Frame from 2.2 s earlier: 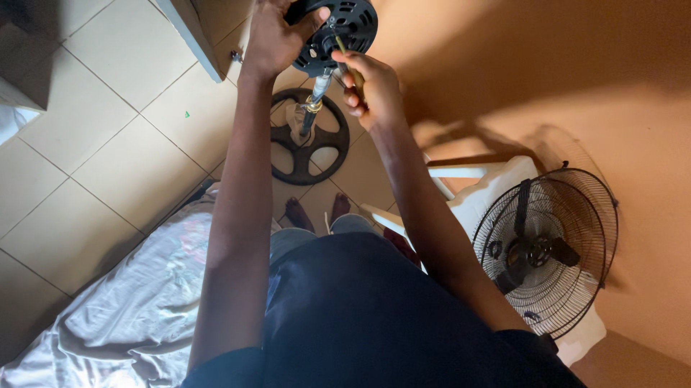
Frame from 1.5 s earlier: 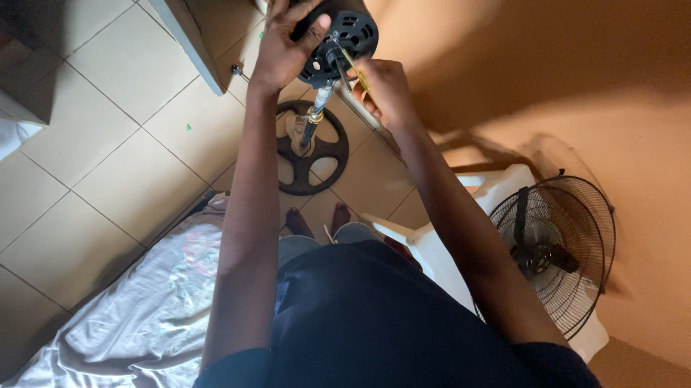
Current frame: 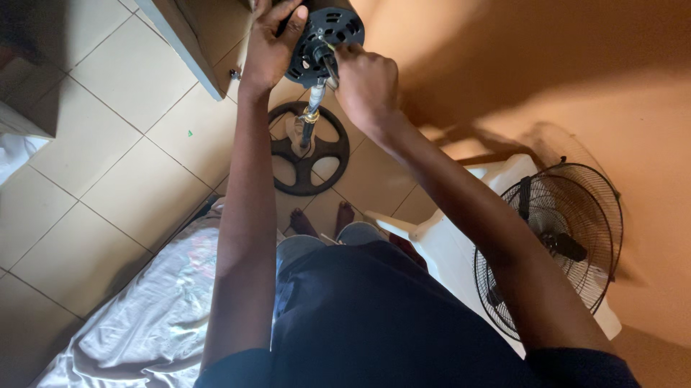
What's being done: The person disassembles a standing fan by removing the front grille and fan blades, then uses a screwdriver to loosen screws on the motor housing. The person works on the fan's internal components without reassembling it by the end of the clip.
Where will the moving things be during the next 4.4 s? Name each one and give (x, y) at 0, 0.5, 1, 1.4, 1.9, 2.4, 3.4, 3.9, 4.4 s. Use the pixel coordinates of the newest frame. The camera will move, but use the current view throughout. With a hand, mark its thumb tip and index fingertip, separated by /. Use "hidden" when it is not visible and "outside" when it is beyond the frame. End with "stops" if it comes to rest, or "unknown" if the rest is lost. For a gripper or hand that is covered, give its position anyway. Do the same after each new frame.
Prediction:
yellow-handled screwdriver: (333, 51) (334, 52) (336, 58) (329, 49) (342, 49) (354, 48) (331, 50) (343, 59) (340, 61)
left hand: (304, 13)/outside (302, 14)/outside (297, 12)/outside (297, 10)/outside (313, 37)/outside (322, 34)/outside (313, 48)/outside (314, 50)/outside (320, 49)/outside
right hand: (345, 64)/(340, 48) (347, 65)/(339, 55) (335, 61)/(336, 60) (344, 58)/(339, 44) (340, 64)/(336, 36) (348, 58)/(356, 58) (333, 56)/(332, 49) (347, 71)/(347, 66) (345, 67)/(342, 68)

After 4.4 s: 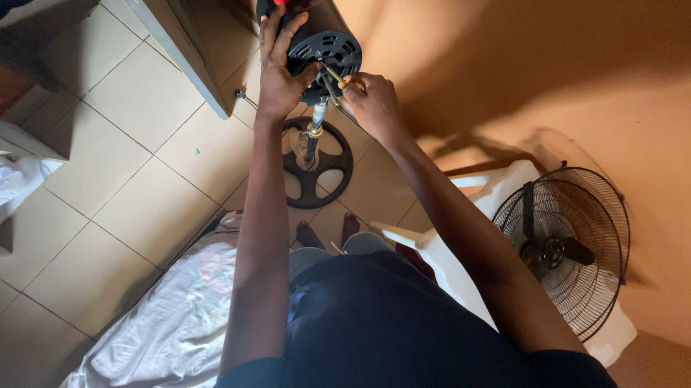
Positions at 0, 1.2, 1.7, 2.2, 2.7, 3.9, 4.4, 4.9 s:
yellow-handled screwdriver: (340, 80) (344, 78) (339, 78) (341, 82) (324, 57) stops
left hand: (321, 70)/(305, 20) (319, 71)/(302, 19) (318, 71)/(302, 20) (314, 75)/(279, 24) (303, 96)/(274, 72) (309, 92)/(279, 73) stops
right hand: (345, 85)/(342, 85) (340, 81)/(348, 78) (338, 82)/(345, 72) (342, 91)/(348, 83) (318, 63)/(330, 63) (321, 65)/(337, 58) (324, 64)/(338, 57) (323, 65)/(332, 56)

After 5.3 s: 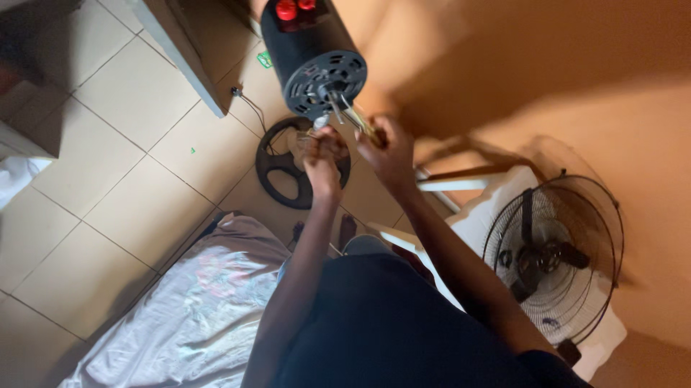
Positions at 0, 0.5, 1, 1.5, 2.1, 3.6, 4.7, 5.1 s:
yellow-handled screwdriver: (364, 124) (444, 251) (459, 254) (371, 122) (365, 115) (352, 109) (351, 101) (357, 107)
left hand: (330, 136)/(333, 131) (436, 248)/(434, 255) (423, 235)/(429, 245) (316, 133)/(351, 130) (336, 111)/(346, 133) (318, 107)/(333, 127) (331, 99)/(342, 87) (325, 92)/(337, 85)
right hand: (360, 136)/(367, 129) (438, 255)/(441, 253) (455, 260)/(454, 253) (373, 125)/(372, 121) (372, 119)/(359, 125) (350, 113)/(352, 98) (361, 111)/(361, 104) (360, 116)/(367, 111)

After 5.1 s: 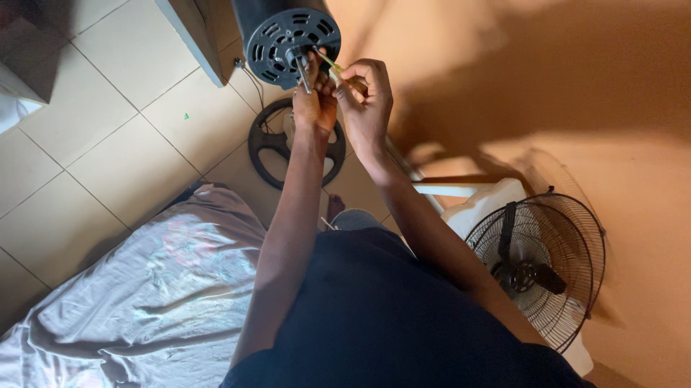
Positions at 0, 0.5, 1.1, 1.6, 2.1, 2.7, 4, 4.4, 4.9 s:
right hand: (338, 80)/(345, 74) (340, 88)/(353, 83) (365, 80)/(360, 69) (347, 89)/(335, 82) (339, 101)/(341, 95) (359, 87)/(371, 85) (341, 98)/(339, 86) (343, 100)/(354, 87) (347, 95)/(353, 91)

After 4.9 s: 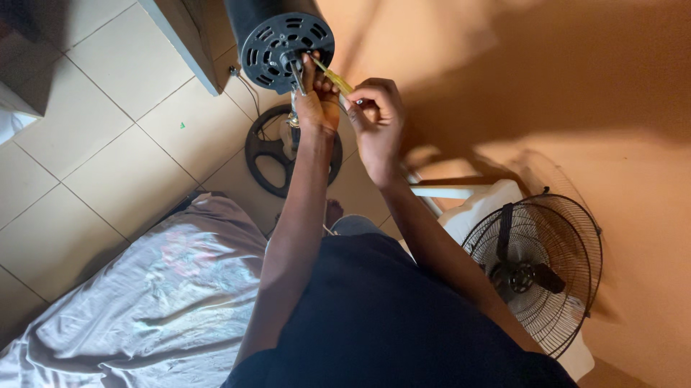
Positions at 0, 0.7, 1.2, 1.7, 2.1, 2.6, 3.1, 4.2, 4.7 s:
yellow-handled screwdriver: (335, 79) (333, 81) (330, 81) (331, 84) (331, 84) (333, 81) (336, 83) (356, 87) (357, 86)
left hand: (304, 58)/(316, 58) (306, 60)/(316, 59) (304, 60)/(314, 60) (307, 61)/(316, 62) (306, 63)/(314, 63) (305, 60)/(314, 61) (305, 66)/(316, 62) (299, 68)/(320, 71) (296, 68)/(308, 78)
right hand: (346, 103)/(352, 99) (341, 111)/(343, 100) (342, 109)/(344, 97) (343, 109)/(354, 95) (342, 110)/(341, 101) (347, 103)/(359, 87) (349, 108)/(354, 104) (375, 105)/(381, 106) (377, 104)/(384, 103)

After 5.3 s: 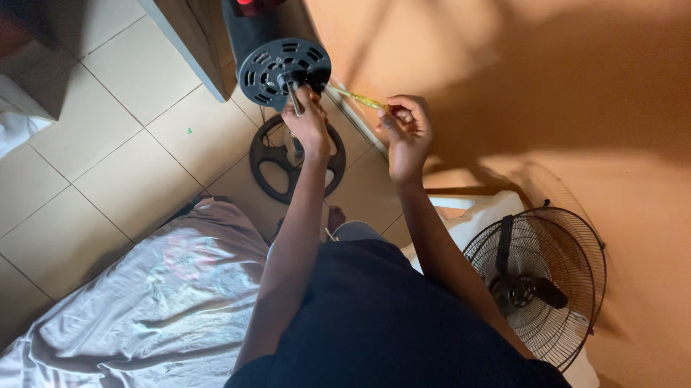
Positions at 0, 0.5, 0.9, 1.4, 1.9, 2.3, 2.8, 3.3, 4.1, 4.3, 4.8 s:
yellow-handled screwdriver: (357, 98) (366, 187) (361, 167) (332, 119) (328, 94) (331, 91) (332, 93) (334, 91) (336, 88) (333, 85) (341, 95)
left hand: (303, 85)/(316, 98) (330, 157)/(333, 167) (308, 132)/(330, 145) (313, 112)/(319, 116) (304, 77)/(316, 100) (308, 75)/(316, 97) (305, 75)/(317, 97) (308, 75)/(315, 97) (306, 73)/(311, 86) stops
right hand: (383, 114)/(390, 107) (336, 156)/(332, 154) (360, 134)/(362, 147) (342, 133)/(338, 144) (335, 104)/(328, 107) (337, 98)/(327, 103) (337, 99)/(331, 102) (333, 99)/(336, 95) (336, 99)/(337, 86) (336, 90)/(333, 85) (335, 98)/(334, 88)

